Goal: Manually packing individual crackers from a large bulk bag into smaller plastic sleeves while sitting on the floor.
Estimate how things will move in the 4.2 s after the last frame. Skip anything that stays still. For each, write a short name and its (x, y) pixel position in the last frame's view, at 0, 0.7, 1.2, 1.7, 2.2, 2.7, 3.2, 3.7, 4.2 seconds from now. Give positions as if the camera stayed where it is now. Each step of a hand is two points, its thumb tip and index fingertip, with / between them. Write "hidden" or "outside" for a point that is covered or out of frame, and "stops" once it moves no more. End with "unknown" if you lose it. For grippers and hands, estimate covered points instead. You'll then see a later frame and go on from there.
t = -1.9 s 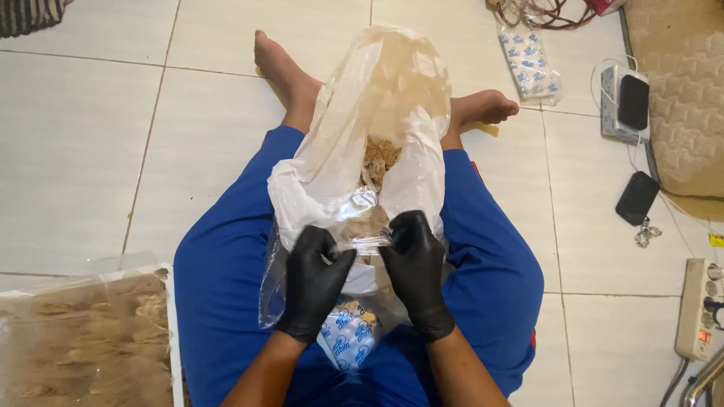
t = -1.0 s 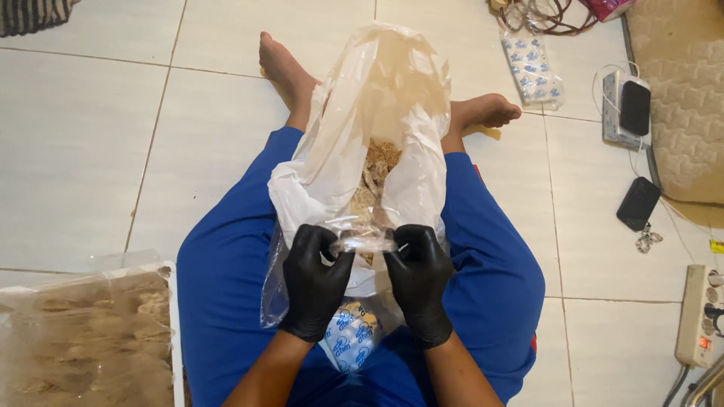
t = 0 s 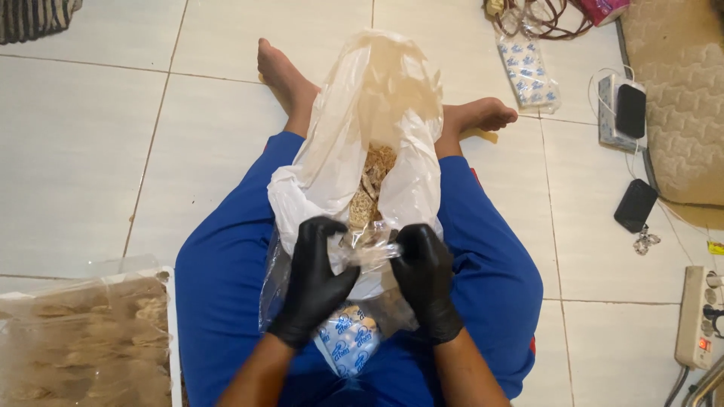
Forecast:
white plastic bulk bag of crackers: (366, 156) (350, 190) (354, 263) (353, 257) stops
small clear plastic sleeve: (369, 251) (329, 232) (342, 238) (356, 245) (348, 244) (357, 249) (340, 242) (344, 247) (347, 251)
round tan cracker: hidden hidden hidden hidden (378, 250) (362, 253) (328, 240) (333, 243) hidden
round tan cracker: hidden hidden hidden hidden hidden hidden hidden (381, 256) (346, 250)
left hand: (352, 268)/(344, 229) (311, 225)/(312, 220) (304, 319)/(312, 293) (346, 241)/(345, 232) (336, 241)/(329, 224) (350, 249)/(342, 233) (346, 247)/(338, 229) (349, 250)/(347, 232) (360, 261)/(356, 240)
right hand: (389, 241)/(398, 238) (378, 230)/(382, 212) (400, 302)/(401, 293) (368, 252)/(368, 220) (384, 253)/(393, 245) (373, 253)/(383, 249) (391, 244)/(389, 237) (386, 250)/(392, 239) (359, 257)/(363, 250)

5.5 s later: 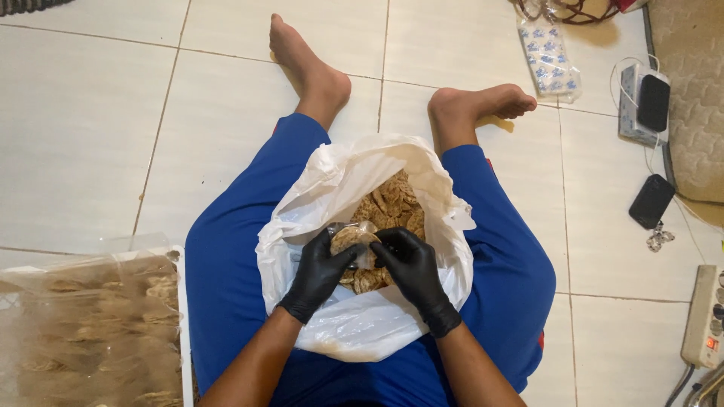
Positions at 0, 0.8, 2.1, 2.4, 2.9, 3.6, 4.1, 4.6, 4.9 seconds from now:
small clear plastic sleeve: (355, 240) (339, 231) (338, 233) (343, 231) (338, 227) (344, 232) (334, 221) (342, 228) (334, 226)
round tan cracker: (347, 237) (332, 229) hidden hidden hidden hidden hidden hidden hidden
round tan cracker: hidden (386, 227) (354, 230) hidden hidden hidden hidden hidden hidden
round golden cracker: hidden hidden (391, 234) (374, 230) (354, 224) hidden hidden hidden hidden
round tan cracker: hidden hidden hidden hidden hidden (367, 234) (350, 220) (358, 227) (349, 221)
left hand: (366, 246)/(360, 224) (349, 228)/(334, 200) (349, 227)/(336, 203) (359, 234)/(347, 209) (350, 229)/(338, 204) (355, 237)/(344, 215) (347, 225)/(334, 206) (353, 231)/(339, 210) (351, 223)/(332, 211)
right hand: (369, 245)/(374, 235) (407, 230)/(408, 222) (407, 229)/(407, 221) (383, 233)/(387, 228) (363, 268)/(356, 260) (374, 241)/(384, 231) (361, 247)/(368, 221) (369, 242)/(373, 222) (394, 216)/(397, 208)

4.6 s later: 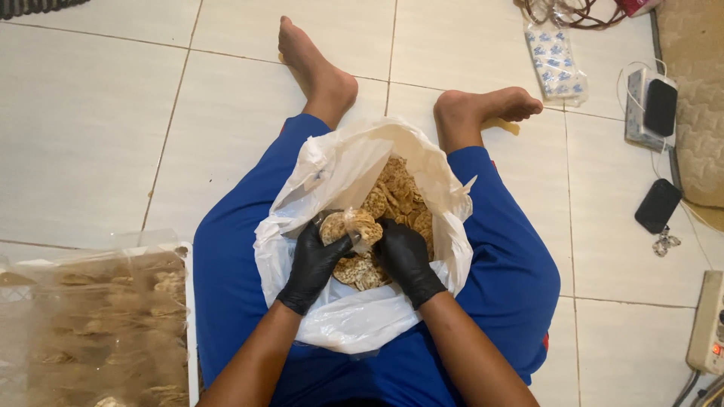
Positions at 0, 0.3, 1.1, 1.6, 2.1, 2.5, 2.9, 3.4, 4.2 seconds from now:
small clear plastic sleeve: (347, 228) (340, 226) (362, 258) (362, 257) (364, 256) (359, 243) (364, 244) (361, 240) (365, 236)
round tan cracker: hidden (387, 212) (377, 258) hidden hidden hidden hidden hidden hidden
left hand: (359, 232)/(345, 210) (356, 223)/(338, 211) (376, 270)/(373, 238) (373, 265)/(373, 237) (373, 258)/(371, 232) (366, 246)/(353, 215) (339, 223)/(344, 210) (356, 242)/(345, 213) (376, 267)/(340, 217)
right hand: (374, 243)/(378, 223) (399, 217)/(402, 210) (370, 268)/(364, 222) (364, 255)/(376, 244) (372, 256)/(386, 254) (364, 256)/(365, 229) (383, 252)/(385, 236) (386, 242)/(394, 239) (396, 244)/(401, 221)

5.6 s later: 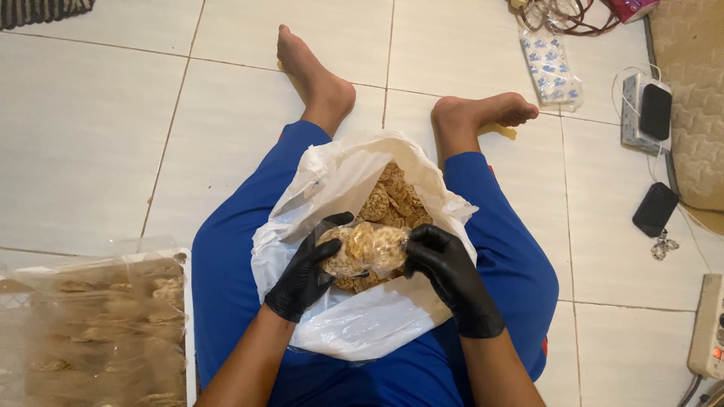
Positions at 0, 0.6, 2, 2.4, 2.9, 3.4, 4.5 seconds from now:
small clear plastic sleeve: (364, 249) (366, 244) (363, 245) (374, 249) (381, 245) (375, 291) (405, 299)
left hand: (342, 237)/(345, 211) (350, 277)/(344, 218) (349, 267)/(332, 208) (340, 224)/(359, 223) (402, 290)/(396, 231) (380, 314)/(398, 273) (386, 335)/(414, 280)
right hand: (403, 246)/(404, 240) (379, 246)/(385, 224) (471, 271)/(439, 273) (410, 249)/(416, 239) (400, 241)/(405, 240) (410, 282)/(422, 281) (457, 262)/(449, 228)

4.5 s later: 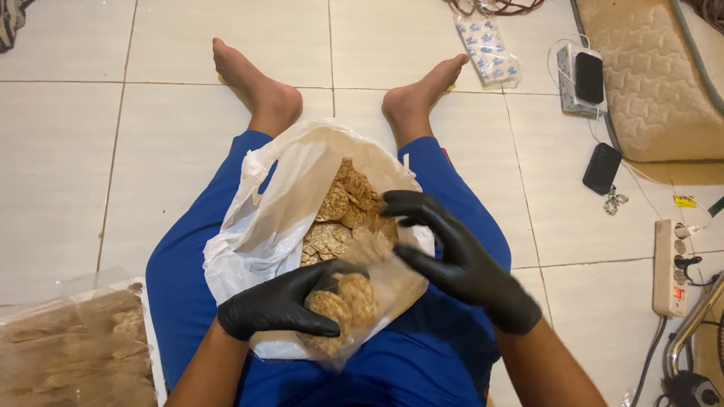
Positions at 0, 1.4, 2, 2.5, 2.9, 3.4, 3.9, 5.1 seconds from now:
small clear plastic sleeve: (353, 291) (332, 275) (348, 287) (355, 286) (362, 277) (362, 281) (355, 284) (348, 281)
left hand: (341, 330)/(366, 271) (315, 324)/(322, 252) (351, 256)/(335, 268) (352, 268)/(323, 270) (358, 279)/(343, 286) (357, 296)/(352, 270) (336, 267)/(333, 281) (344, 300)/(334, 279)
right hand: (393, 247)/(380, 214) (376, 271)/(381, 274) (358, 315)/(370, 288) (368, 300)/(377, 286) (380, 295)/(385, 282) (380, 291)/(391, 286) (369, 311)/(375, 297) (356, 301)/(364, 291)

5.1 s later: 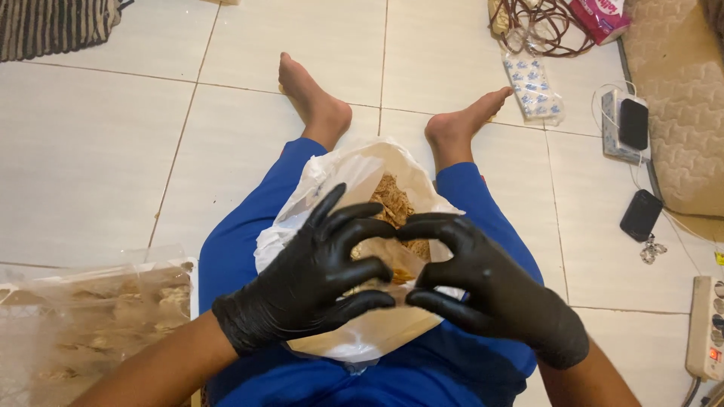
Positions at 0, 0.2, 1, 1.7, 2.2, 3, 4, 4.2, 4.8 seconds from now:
small clear plastic sleeve: (400, 283) (395, 279) (378, 282) (368, 279) (332, 329) (14, 385) outside outside hidden
left hand: (395, 299)/(387, 279) (376, 272)/(364, 267) (373, 261)/(349, 258) (331, 252)/(341, 207) (341, 347)/(346, 288) outside outside outside (384, 347)/(394, 313)
right hand: (408, 302)/(413, 295) (424, 291)/(430, 285) (413, 300)/(415, 292) (386, 300)/(402, 291) (324, 309)/(329, 299) (52, 362)/(47, 358) outside outside (422, 268)/(414, 271)

